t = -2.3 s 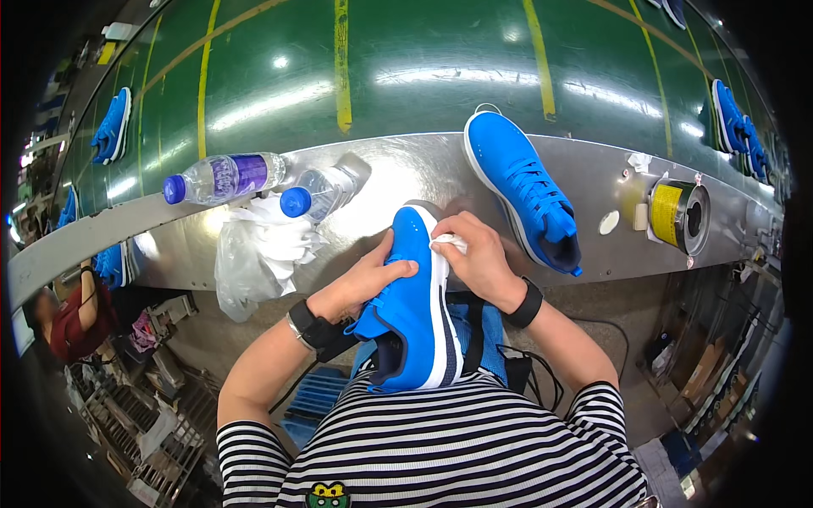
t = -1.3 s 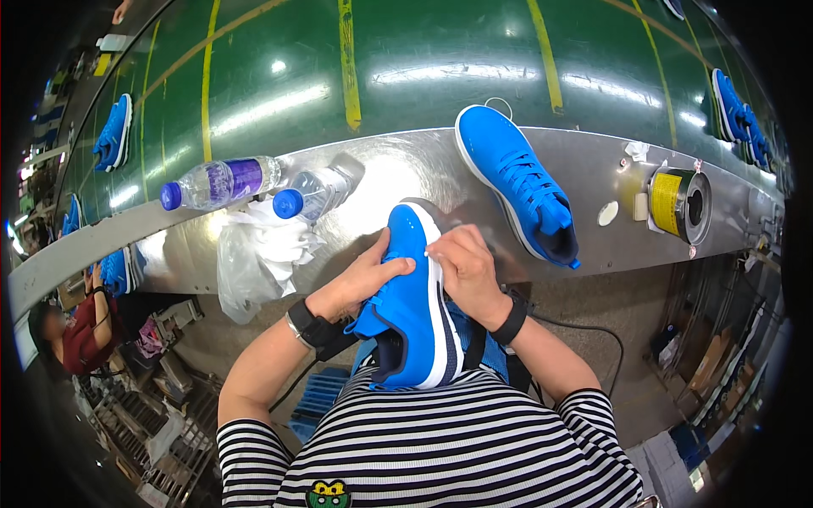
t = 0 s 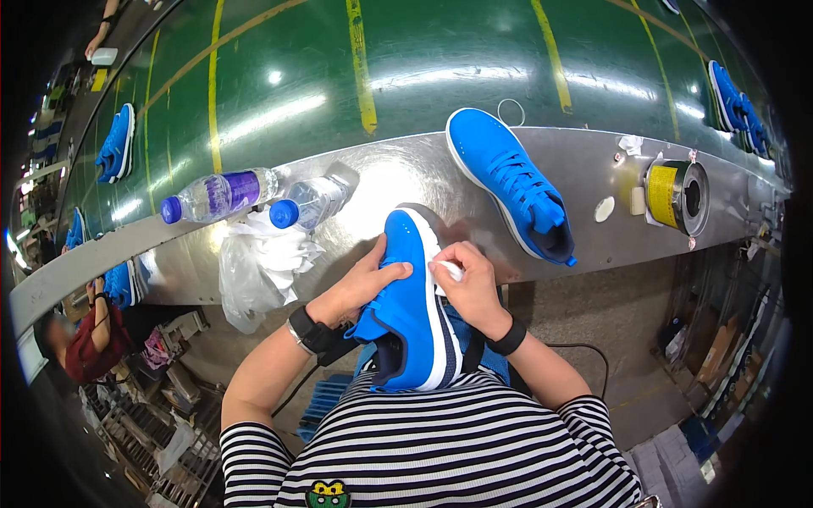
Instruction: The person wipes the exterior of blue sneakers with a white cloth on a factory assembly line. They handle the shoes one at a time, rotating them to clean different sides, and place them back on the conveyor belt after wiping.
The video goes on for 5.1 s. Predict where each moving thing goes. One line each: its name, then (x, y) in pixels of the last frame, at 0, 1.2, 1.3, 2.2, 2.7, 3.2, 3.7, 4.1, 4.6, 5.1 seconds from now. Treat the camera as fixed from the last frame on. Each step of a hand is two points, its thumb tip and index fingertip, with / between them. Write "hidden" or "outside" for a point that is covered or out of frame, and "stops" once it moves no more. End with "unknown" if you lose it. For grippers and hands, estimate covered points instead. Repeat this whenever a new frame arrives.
white wiping cloth: (447, 271) (697, 247) (702, 241) (678, 241) (441, 257) (442, 263) (444, 260) (445, 267) (455, 244) (436, 273)
left hand: (409, 267)/(390, 241) (398, 260)/(405, 237) (399, 259)/(406, 237) (407, 253)/(413, 234) (408, 265)/(411, 236) (407, 269)/(406, 237) unknown
right hand: (436, 266)/(439, 263) (694, 236)/(696, 227) (702, 236)/(705, 228) (678, 232)/(679, 225) (432, 258)/(433, 250) (433, 264)/(434, 256) (436, 260)/(437, 253) (434, 268)/(436, 260) (447, 246)/(443, 234) (441, 273)/(433, 264)

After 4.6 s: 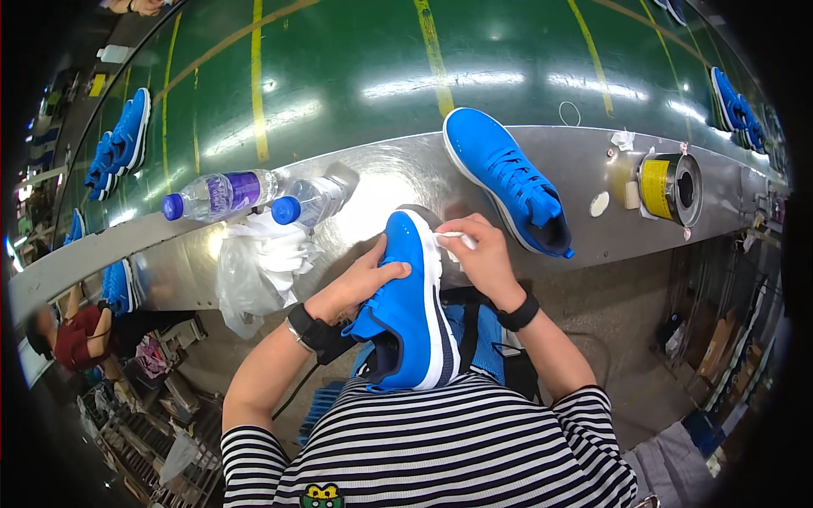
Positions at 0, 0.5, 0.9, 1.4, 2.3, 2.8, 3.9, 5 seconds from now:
white wiping cloth: (453, 240) (436, 269) (436, 258) (434, 251) (433, 254) (452, 279) (438, 255) (433, 261)
right hand: (446, 243)/(442, 231) (441, 270)/(433, 260) (439, 260)/(431, 257) (442, 249)/(436, 247) (439, 252)/(435, 252) (446, 276)/(446, 274) (440, 248)/(446, 249) (438, 256)/(439, 253)

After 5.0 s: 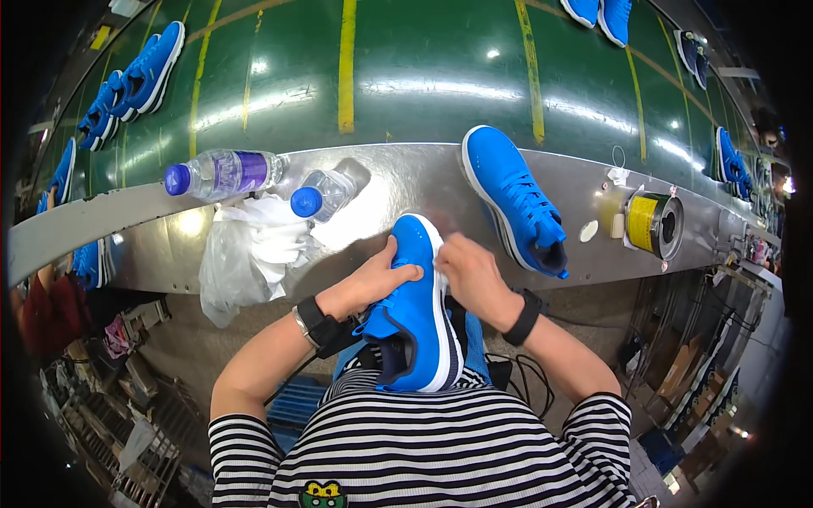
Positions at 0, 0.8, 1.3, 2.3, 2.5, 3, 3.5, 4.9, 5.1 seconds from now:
blue sneaker with white sole: (414, 307) (414, 307) (418, 306) (416, 264) (414, 263) (418, 264) (420, 267) (408, 278) (410, 279)
white wiping cloth: (440, 268) (441, 282) (442, 264) (439, 249) (441, 221) (453, 229) (440, 249) stops
left hand: (422, 272)/(391, 241) (421, 272)/(388, 240) (419, 270)/(391, 238) (423, 257)/(387, 202) (421, 251)/(383, 199) (425, 249)/(384, 196) (419, 253)/(387, 196) (421, 242)/(391, 202) (424, 245)/(388, 207)
right hand: (444, 264)/(446, 262) (445, 279)/(444, 278) (445, 263)/(447, 263) (442, 247)/(445, 244) (437, 224)/(442, 221) (451, 227)/(454, 224) (443, 252)/(444, 242) stops

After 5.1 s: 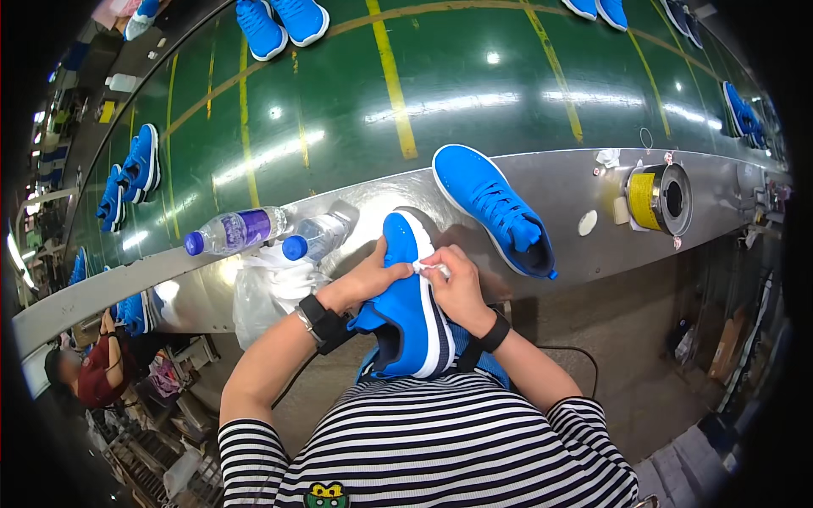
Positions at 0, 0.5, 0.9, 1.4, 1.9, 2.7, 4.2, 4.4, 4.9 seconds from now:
blue sneaker with white sole: (409, 300) (417, 296) (418, 297) (416, 298) (417, 297) (418, 297) (408, 300) (413, 299) (430, 313)
white wiping cloth: (428, 268) (430, 246) (433, 259) (425, 246) (428, 265) (426, 257) (471, 310) (508, 323) hidden
left hand: (412, 268)/(383, 238) (419, 271)/(381, 241) (419, 271)/(381, 241) (416, 271)/(380, 241) (419, 272)/(382, 239) (422, 273)/(381, 241) (409, 275)/(382, 234) (416, 279)/(387, 224) (416, 275)/(388, 213)
right hand: (429, 267)/(429, 262) (431, 252)/(435, 249) (431, 265)/(437, 263) (430, 257)/(428, 248) (432, 264)/(428, 261) (433, 258)/(436, 254) (477, 296)/(467, 287) (513, 308)/(500, 304) (527, 224)/(532, 217)

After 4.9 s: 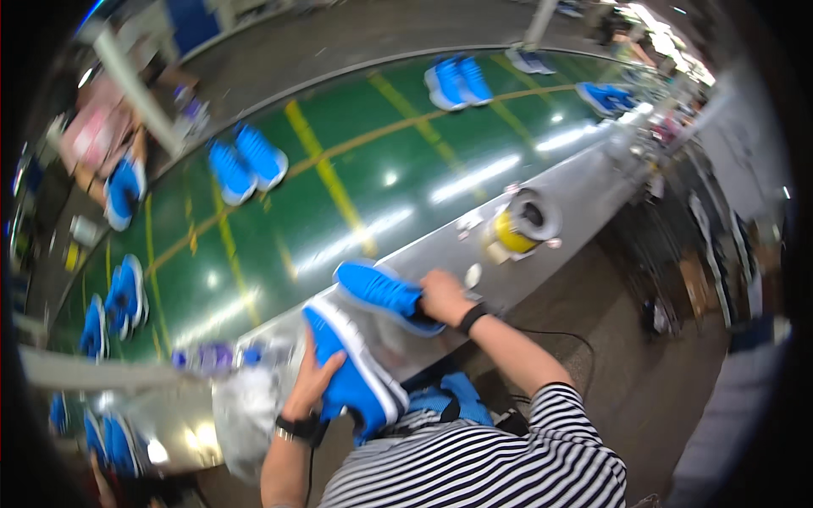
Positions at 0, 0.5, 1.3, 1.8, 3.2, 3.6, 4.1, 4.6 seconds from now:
blue sneaker with white sole: (353, 368) (497, 228) (580, 200) (559, 215) (585, 200) (596, 186) stops
blue sneaker with white sole: (387, 295) (609, 218) (614, 186) (615, 179) stops
white wiping cloth: hidden hidden (620, 205) (624, 204) (635, 236) (597, 259) (456, 279) (445, 297)
left hand: (344, 355)/(315, 320) (481, 200)/(446, 172) (590, 182)/(565, 170) (571, 204)/(534, 188) (601, 193)/(571, 171) (586, 217)/(580, 175) (293, 416)/(270, 401) (181, 353)/(171, 341)
right hand: (426, 299)/(428, 293) (608, 251)/(607, 247) (609, 211)/(609, 210) (613, 202)/(612, 200) (619, 243)/(613, 241) (578, 266)/(571, 266) (445, 274)/(444, 270) (444, 284)/(436, 271)

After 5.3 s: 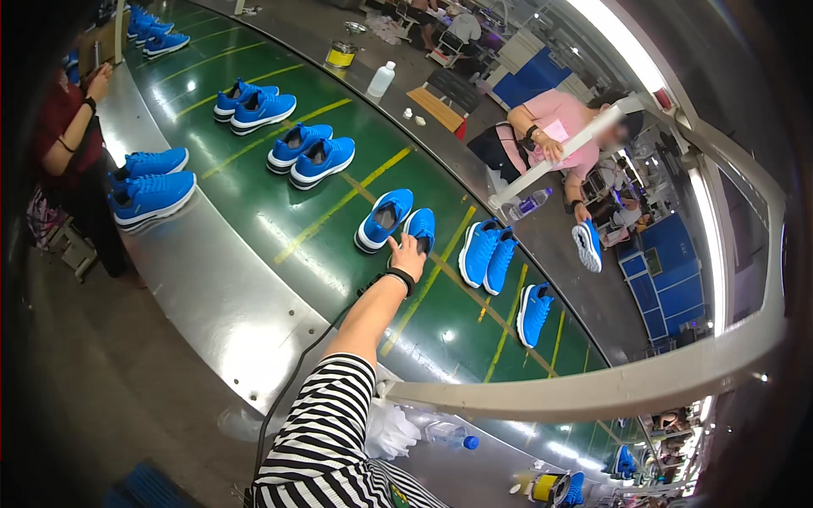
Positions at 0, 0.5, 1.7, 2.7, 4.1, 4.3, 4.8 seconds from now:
blue sneaker with white sole: (384, 220) (386, 222) outside (501, 467) (473, 447) stops
blue sneaker with white sole: (418, 232) (413, 243) outside (492, 456) stops
water bottle with purple label: (449, 415) (449, 415) (449, 415) (458, 440) (313, 354) (304, 355) (335, 373)
clear bottle with blue cap: (451, 437) (451, 437) (451, 437) (451, 437) (443, 430) (440, 426) (402, 398)
left hand: (420, 260)/(417, 254) (401, 250)/(395, 248) outside (433, 441)/(451, 420) (322, 346)/(301, 327) (311, 348)/(287, 324) (350, 434)/(338, 410)
right hand: (477, 507)/(475, 505) outside (515, 475)/(525, 467) (486, 480)/(493, 469) (439, 442)/(455, 415) (433, 437)/(447, 411) (394, 415)/(413, 384)

